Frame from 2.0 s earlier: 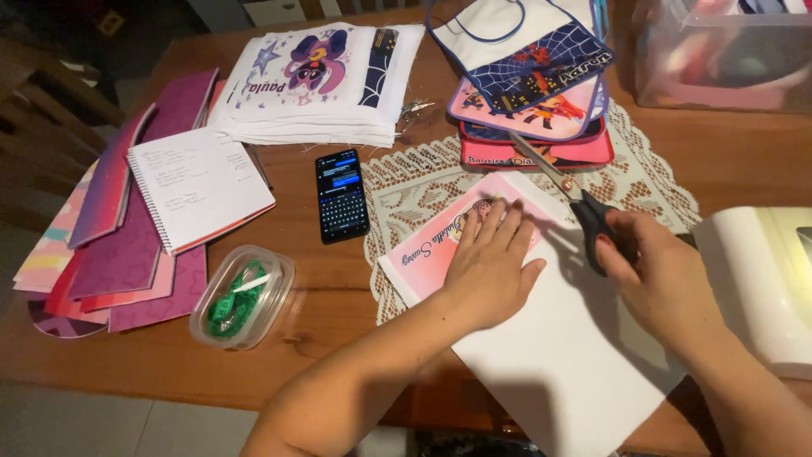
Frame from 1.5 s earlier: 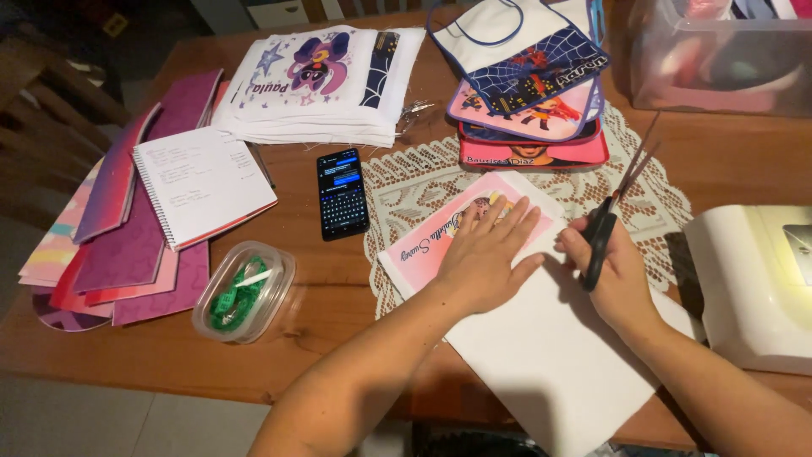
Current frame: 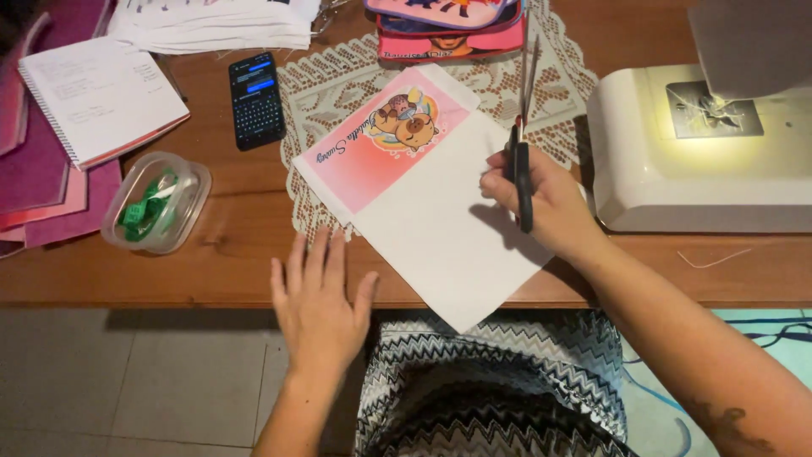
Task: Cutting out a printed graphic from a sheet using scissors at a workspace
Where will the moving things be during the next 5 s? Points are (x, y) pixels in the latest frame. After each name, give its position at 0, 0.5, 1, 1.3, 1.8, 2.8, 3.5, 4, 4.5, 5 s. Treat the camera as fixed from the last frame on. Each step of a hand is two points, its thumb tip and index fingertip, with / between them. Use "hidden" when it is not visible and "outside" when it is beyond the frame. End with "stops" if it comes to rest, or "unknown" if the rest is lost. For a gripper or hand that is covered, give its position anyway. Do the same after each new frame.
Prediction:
black-handled scissors: (520, 133) (526, 126) (520, 130) (517, 134) (536, 229) (519, 386) (524, 385) (521, 381) (520, 373) (519, 381)
left hand: (374, 273)/(339, 236) (371, 278)/(342, 236) (348, 294)/(322, 236) (365, 322)/(355, 257) (384, 329)/(397, 328) (469, 344)/(469, 356) outside unknown
right hand: (483, 180)/(490, 165) (492, 174)/(496, 166) (488, 178)/(493, 168) (486, 181)/(493, 171) (505, 309)/(504, 279) (514, 431)/(550, 430) (522, 426)/(566, 429) (518, 423)/(564, 424) (531, 417)/(569, 420) (523, 434)/(567, 427)

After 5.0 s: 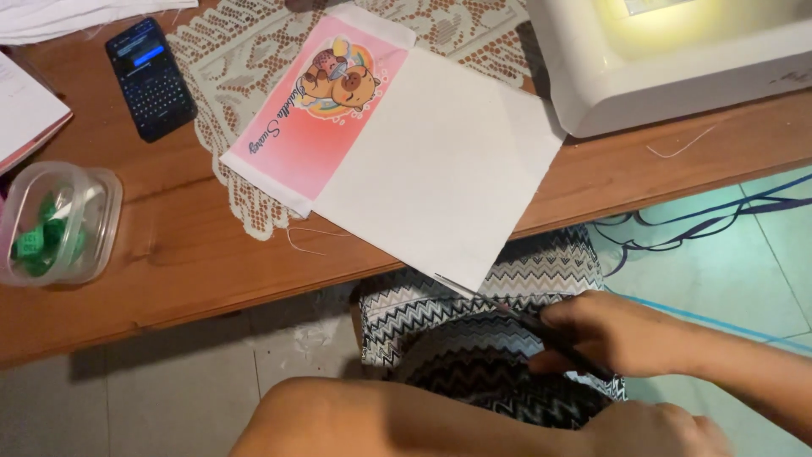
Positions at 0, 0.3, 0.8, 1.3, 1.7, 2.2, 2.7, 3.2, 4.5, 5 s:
black-handled scissors: (520, 319) (522, 323) (536, 338) (535, 331) (525, 328) (528, 331) (524, 332) (514, 330) (506, 330) (500, 326)
white fabric sheet with pink capybara print: (398, 146) (398, 146) (398, 146) (400, 149) (400, 152) (404, 154) (409, 162) (413, 169) (423, 181) (427, 183)
left hand: outside/(684, 456) outside (448, 295)/(449, 291) (465, 294)/(465, 306) (470, 299)/(467, 313) (470, 302)/(468, 313) (476, 314)/(481, 320) (481, 320)/(486, 325) (446, 308)/(443, 317) (451, 316)/(456, 317)
right hand: (535, 370)/(577, 351) (535, 376)/(573, 357) (548, 388)/(578, 369) (544, 381)/(577, 366) (530, 377)/(567, 368) (538, 376)/(589, 365) (534, 375)/(582, 366) (523, 373)/(573, 361) (516, 374)/(561, 360) (513, 373)/(555, 357)

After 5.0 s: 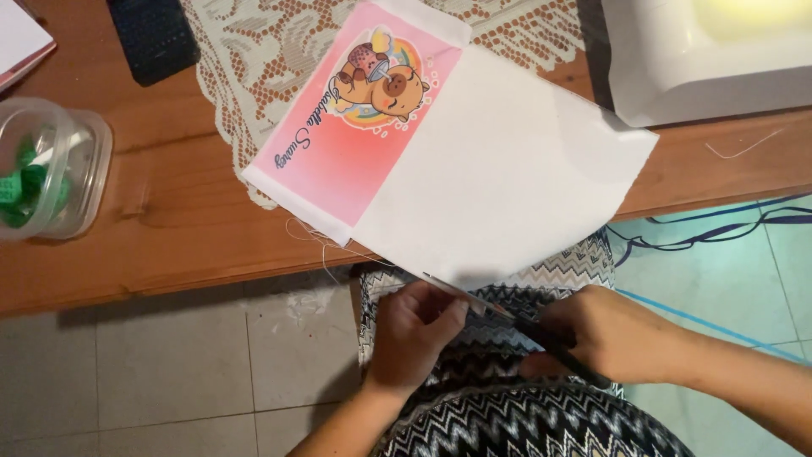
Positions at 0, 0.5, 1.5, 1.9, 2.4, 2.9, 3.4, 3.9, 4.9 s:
black-handled scissors: (513, 320) (512, 318) (497, 314) (488, 312) (482, 310) (474, 312) (467, 311) (475, 314) (448, 307)
white fabric sheet with pink capybara print: (447, 160) (452, 165) (453, 170) (456, 173) (457, 181) (460, 183) (464, 185) (468, 186) (475, 196)
left hand: (463, 306)/(468, 308) (458, 300)/(455, 311) (449, 301)/(444, 313) (442, 299)/(447, 305) (444, 304)/(455, 303) (422, 298)/(427, 300) (428, 304)/(435, 306) (395, 299)/(383, 328) (384, 301)/(381, 287)
right hand: (522, 369)/(568, 357) (523, 367)/(571, 355) (512, 363)/(549, 351) (505, 367)/(548, 349) (499, 360)/(537, 344) (492, 365)/(531, 345) (484, 361)/(524, 343) (492, 364)/(542, 338) (466, 358)/(512, 331)

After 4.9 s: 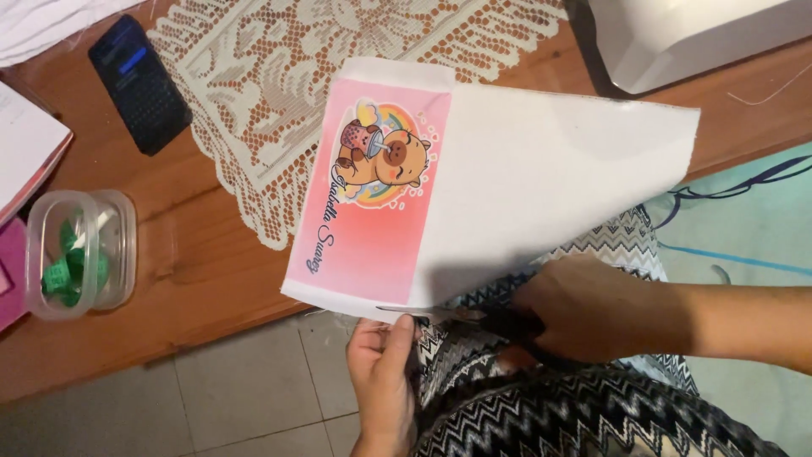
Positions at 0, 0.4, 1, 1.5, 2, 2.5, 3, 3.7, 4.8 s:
black-handled scissors: (472, 316) (467, 317) (469, 315) (465, 318) (461, 318) (464, 315) (456, 316) (453, 315) (441, 316)
white fabric sheet with pink capybara print: (482, 197) (490, 197) (501, 196) (506, 198) (514, 199) (518, 197) (523, 197) (529, 196) (536, 194)
left hand: (408, 319)/(404, 304) (413, 315)/(414, 311) (424, 314)/(425, 298) (410, 316)/(411, 302) (418, 317)/(423, 307) (401, 317)/(398, 294) (400, 315)/(398, 297) (400, 317)/(395, 293) (389, 315)/(388, 296)
right hand: (497, 368)/(544, 331) (495, 370)/(530, 330) (497, 359)/(524, 329) (498, 373)/(515, 326) (488, 371)/(522, 333) (493, 367)/(526, 329) (486, 375)/(514, 338) (485, 360)/(519, 325) (468, 366)/(502, 323)

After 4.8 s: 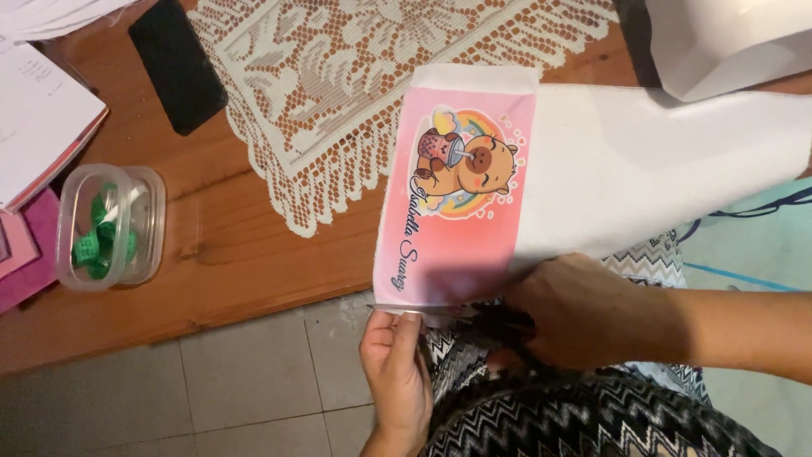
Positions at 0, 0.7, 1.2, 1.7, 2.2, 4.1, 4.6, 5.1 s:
black-handled scissors: (466, 314) (463, 314) (461, 311) (458, 315) (455, 316) (389, 187) (391, 187) (440, 34)
white fabric sheet with pink capybara print: (574, 196) (577, 194) (582, 192) (588, 191) (591, 191) (429, 161) (405, 158) (405, 140)
left hand: (414, 308)/(413, 289) (393, 310)/(397, 310) (401, 306)/(399, 300) (411, 308)/(409, 302) (414, 309)/(415, 304) unknown
right hand: (491, 366)/(527, 324) (490, 362)/(527, 320) (487, 357)/(525, 318) (477, 371)/(526, 330) (481, 365)/(498, 314) (440, 193)/(408, 145) (398, 205)/(376, 139) (494, 67)/(498, 23)

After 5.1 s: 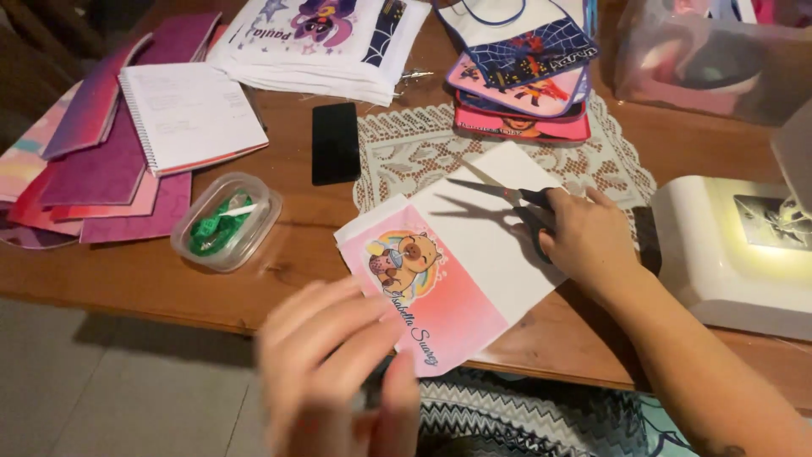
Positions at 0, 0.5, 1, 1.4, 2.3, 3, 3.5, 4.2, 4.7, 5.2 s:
black-handled scissors: (518, 201) (550, 172) (529, 421) (515, 420) (499, 419) (490, 422) (487, 424) (481, 426) (481, 426) (477, 421)
white fabric sheet with pink capybara print: (464, 254) (466, 244) (478, 244) (479, 249) (481, 258) (480, 265) (482, 270) (483, 274) stops
left hand: (393, 386)/(387, 320) (433, 381)/(433, 371) (440, 369)/(445, 372) (448, 379)/(447, 390) (467, 403)/(468, 406) (442, 409)/(452, 402) (442, 404)/(449, 399) (450, 413)/(453, 406) (419, 402)/(421, 404) (430, 409)/(435, 390)
right hand: (546, 235)/(558, 211) (533, 210)/(571, 187) outside outside/(549, 447) outside outside outside outside outside outside/(471, 420)

